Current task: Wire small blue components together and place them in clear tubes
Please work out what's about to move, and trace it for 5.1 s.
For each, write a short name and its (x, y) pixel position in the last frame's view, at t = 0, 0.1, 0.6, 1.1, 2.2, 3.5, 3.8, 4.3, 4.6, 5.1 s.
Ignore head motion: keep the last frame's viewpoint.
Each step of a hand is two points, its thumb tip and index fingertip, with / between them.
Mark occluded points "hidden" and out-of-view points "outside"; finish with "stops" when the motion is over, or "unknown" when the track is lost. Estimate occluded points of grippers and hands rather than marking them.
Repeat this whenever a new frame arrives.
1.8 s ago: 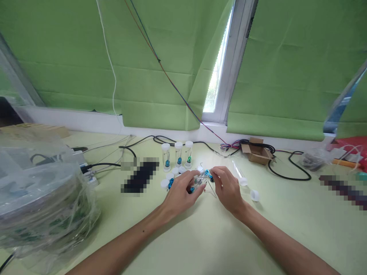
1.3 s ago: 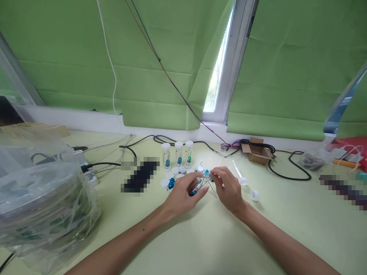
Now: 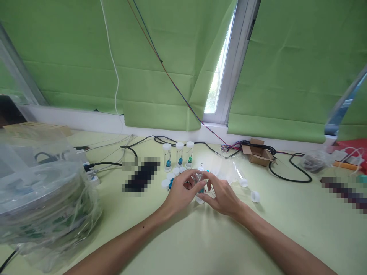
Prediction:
wired blue bell assembly: (201, 190) (202, 190) (204, 185) (204, 185) (204, 186) (209, 193) stops
white tube cap: hidden hidden (193, 175) (194, 176) hidden (192, 168) (194, 168) (196, 169) stops
left hand: (204, 181)/(204, 175) (204, 180)/(205, 174) (190, 173)/(192, 171) (196, 178)/(199, 176) (197, 182)/(199, 183) (196, 167)/(197, 168) (198, 170)/(201, 168) (198, 173)/(201, 166) (197, 174)/(201, 165) (196, 174)/(201, 166)

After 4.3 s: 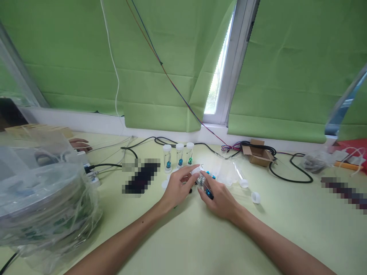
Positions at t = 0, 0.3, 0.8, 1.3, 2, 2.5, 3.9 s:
clear plastic tube: (206, 188) (205, 188) (204, 189) (204, 189) (203, 191) (203, 192) (204, 200)
wired blue bell assembly: (209, 193) (208, 194) (208, 194) (207, 194) (206, 196) (206, 197) (205, 205)
white tube cap: (196, 170) (196, 171) (197, 171) (194, 174) (191, 178) (192, 178) (193, 175)
left hand: (198, 174)/(201, 167) (197, 175)/(201, 166) (196, 176)/(201, 167) (199, 178)/(201, 170) (201, 180)/(197, 181) (199, 179)/(197, 181) (201, 178)/(201, 172)
right hand: (201, 190)/(199, 172) (200, 190)/(198, 173) (200, 191)/(198, 173) (199, 191)/(197, 174) (198, 194)/(198, 192) (197, 194)/(195, 191) (196, 190)/(193, 191)

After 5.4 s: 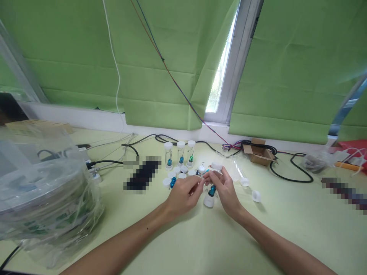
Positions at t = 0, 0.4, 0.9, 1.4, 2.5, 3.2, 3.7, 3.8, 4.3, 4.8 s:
clear plastic tube: (212, 188) (217, 186) (215, 189) (205, 152) (201, 154) stops
wired blue bell assembly: (212, 191) (216, 192) (215, 197) (204, 156) (201, 158) stops
white tube cap: (217, 167) (220, 167) (216, 171) (206, 143) (202, 142) stops
left hand: (202, 183)/(201, 191) (211, 205)/(203, 217) (212, 210)/(205, 218) stops
right hand: (211, 171)/(211, 172) (218, 167)/(213, 166) (210, 174)/(213, 166) (202, 146)/(204, 141) (199, 148)/(199, 145) (210, 136)/(209, 137) (210, 179)/(210, 182) (210, 182)/(210, 183) (209, 183)/(203, 177) (214, 184)/(203, 175)

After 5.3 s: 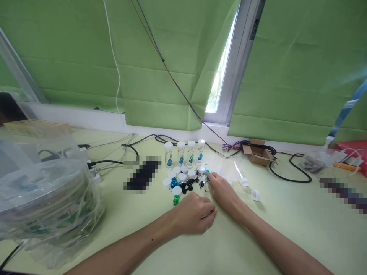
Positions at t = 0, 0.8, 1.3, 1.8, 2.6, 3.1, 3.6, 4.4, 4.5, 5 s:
thin metal wire pin: hidden (207, 186) (201, 176) (202, 177) (203, 178) hidden hidden hidden hidden hidden
left hand: (212, 213)/(203, 218) (213, 213)/(203, 220) (198, 175)/(199, 180) (200, 172)/(202, 171) (201, 179)/(202, 183) (202, 190)/(202, 193) (207, 193)/(203, 183) stops
right hand: (214, 183)/(203, 175) (214, 185)/(206, 187) (209, 180)/(200, 179) (204, 185)/(194, 185) (207, 178)/(201, 177) (208, 179)/(202, 178) (208, 183)/(202, 179) (204, 187)/(202, 189) (204, 186)/(202, 190) (206, 183)/(203, 188)

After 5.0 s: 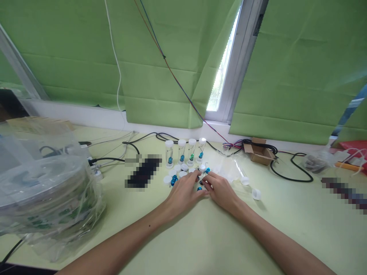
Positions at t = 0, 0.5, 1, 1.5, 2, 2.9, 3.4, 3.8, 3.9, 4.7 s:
left hand: (206, 191)/(203, 183) (208, 189)/(202, 177) (202, 174)/(205, 180) (201, 178)/(207, 181) (200, 180)/(207, 184) (198, 183)/(206, 187) (194, 183)/(204, 187) (197, 184)/(205, 187) (199, 184)/(205, 185) (197, 186)/(203, 175)
right hand: (206, 181)/(204, 186) (207, 177)/(203, 180) (208, 176)/(204, 177) (208, 177)/(207, 179) (208, 177)/(207, 179) (208, 175)/(208, 183) (208, 175)/(208, 181) (210, 173)/(210, 178) (211, 171)/(210, 175) (212, 175)/(206, 173)

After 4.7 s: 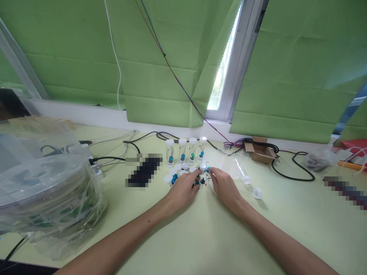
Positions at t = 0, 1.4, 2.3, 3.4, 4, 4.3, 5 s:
small blue bell: (194, 183) (193, 166) (194, 168) (191, 166) (192, 168) (193, 169) (200, 177)
thin metal wire pin: (207, 173) (198, 169) (198, 169) (198, 170) (194, 165) (194, 165) (203, 175)
left hand: (197, 185)/(203, 174) (194, 167)/(197, 166) (196, 169)/(199, 168) (194, 167)/(196, 165) (195, 169)/(197, 167) (195, 170)/(198, 169) (206, 178)/(207, 181)
right hand: (213, 174)/(207, 172) (212, 181)/(199, 170) (212, 182)/(198, 169) (204, 174)/(197, 174) (201, 173)/(198, 177) (200, 173)/(199, 177) (207, 177)/(204, 181)

